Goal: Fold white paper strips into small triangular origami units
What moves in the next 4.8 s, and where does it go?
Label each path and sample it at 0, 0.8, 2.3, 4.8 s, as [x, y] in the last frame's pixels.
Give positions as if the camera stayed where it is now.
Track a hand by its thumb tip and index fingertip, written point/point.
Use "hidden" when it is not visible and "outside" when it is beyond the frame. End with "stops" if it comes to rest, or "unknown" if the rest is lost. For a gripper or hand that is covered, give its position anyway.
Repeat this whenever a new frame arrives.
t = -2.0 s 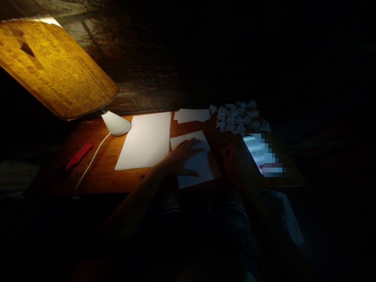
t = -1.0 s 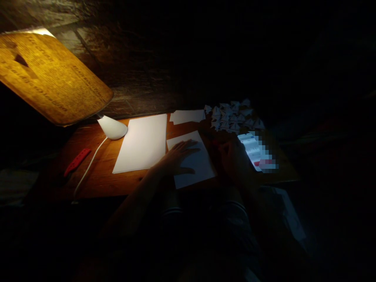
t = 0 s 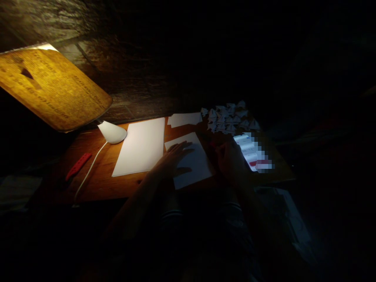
red-handled knife: [214, 146] [191, 118] [188, 118] [188, 118]
white paper sheet: [189, 161] [187, 160] [188, 153] [194, 131]
white paper sheet: hidden hidden [171, 171] [187, 156]
left hand: [192, 171]/[195, 151] [191, 160]/[193, 147] [176, 130]/[174, 132] [176, 133]/[172, 131]
right hand: [219, 149]/[218, 151] [199, 119]/[199, 117] [187, 128]/[191, 128] unknown

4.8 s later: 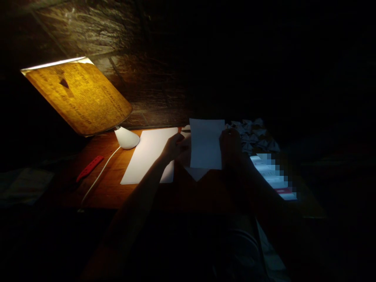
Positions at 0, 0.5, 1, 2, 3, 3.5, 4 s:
white paper sheet: [207, 144] [179, 132] [196, 158] [190, 138] [187, 136] [179, 136] [180, 137]
left hand: [189, 145]/[184, 142] [163, 128]/[165, 127] [188, 148]/[186, 136] [182, 135]/[183, 137] [176, 131]/[185, 136] [182, 136]/[186, 139] unknown

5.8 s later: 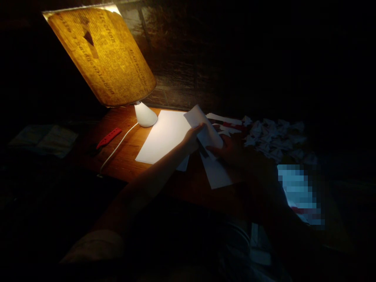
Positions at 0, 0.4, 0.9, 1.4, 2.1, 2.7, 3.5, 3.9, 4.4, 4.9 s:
white paper sheet: [203, 130] [203, 130] [203, 130] [203, 130] [203, 130] [203, 130] [203, 130] [203, 131] [205, 133] [219, 165]
left hand: [207, 123]/[213, 122] [207, 123]/[213, 122] [207, 123]/[214, 122] [206, 123]/[213, 122] [207, 123]/[214, 123] [206, 122]/[214, 122] [204, 124]/[211, 125] [206, 122]/[214, 124] [206, 123]/[206, 129] [226, 154]/[229, 149]
right hand: [206, 147]/[212, 143] [204, 150]/[210, 142] [204, 151]/[209, 142] [204, 154]/[209, 142] [204, 153]/[207, 142] [204, 154]/[207, 143] [204, 154]/[207, 143] [204, 156]/[206, 141] [208, 150]/[211, 147] [220, 136]/[219, 141]

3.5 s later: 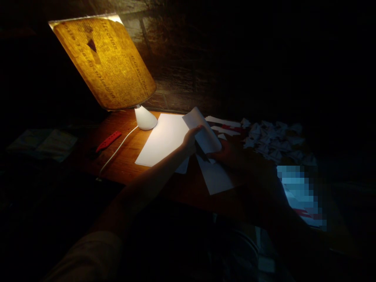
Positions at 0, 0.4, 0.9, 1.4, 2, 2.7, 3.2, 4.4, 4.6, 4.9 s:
white paper sheet: [202, 132] [202, 133] [205, 135] [219, 166] stops
left hand: [204, 126]/[210, 127] [205, 124]/[213, 125] [205, 125]/[205, 131] [225, 155]/[228, 150] [224, 152]/[227, 148] [225, 154]/[227, 151] [224, 151]/[227, 153] [224, 155]/[229, 151] stops
right hand: [204, 156]/[206, 145] [204, 157]/[205, 143] [208, 151]/[211, 148] [219, 137]/[218, 143] [219, 136]/[217, 138] stops

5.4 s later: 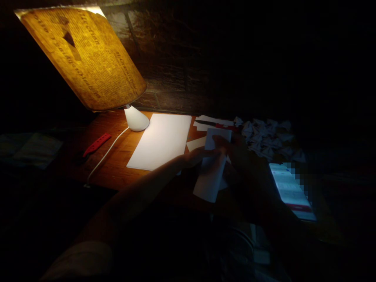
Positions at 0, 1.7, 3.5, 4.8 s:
white paper sheet: [212, 164] [210, 165] [208, 149] [205, 144]
left hand: [218, 153]/[224, 149] [218, 154]/[223, 152] [209, 136]/[208, 136] [206, 132]/[204, 132]

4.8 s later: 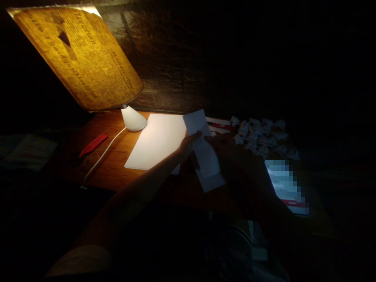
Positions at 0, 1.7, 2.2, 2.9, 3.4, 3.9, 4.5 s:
white paper sheet: [202, 143] [197, 138] [187, 130] stops
right hand: [204, 136]/[212, 148] [202, 138]/[210, 150] [202, 138]/[214, 149] [201, 140]/[216, 149] [200, 141]/[217, 150] [202, 139]/[216, 150] [228, 122]/[223, 141]

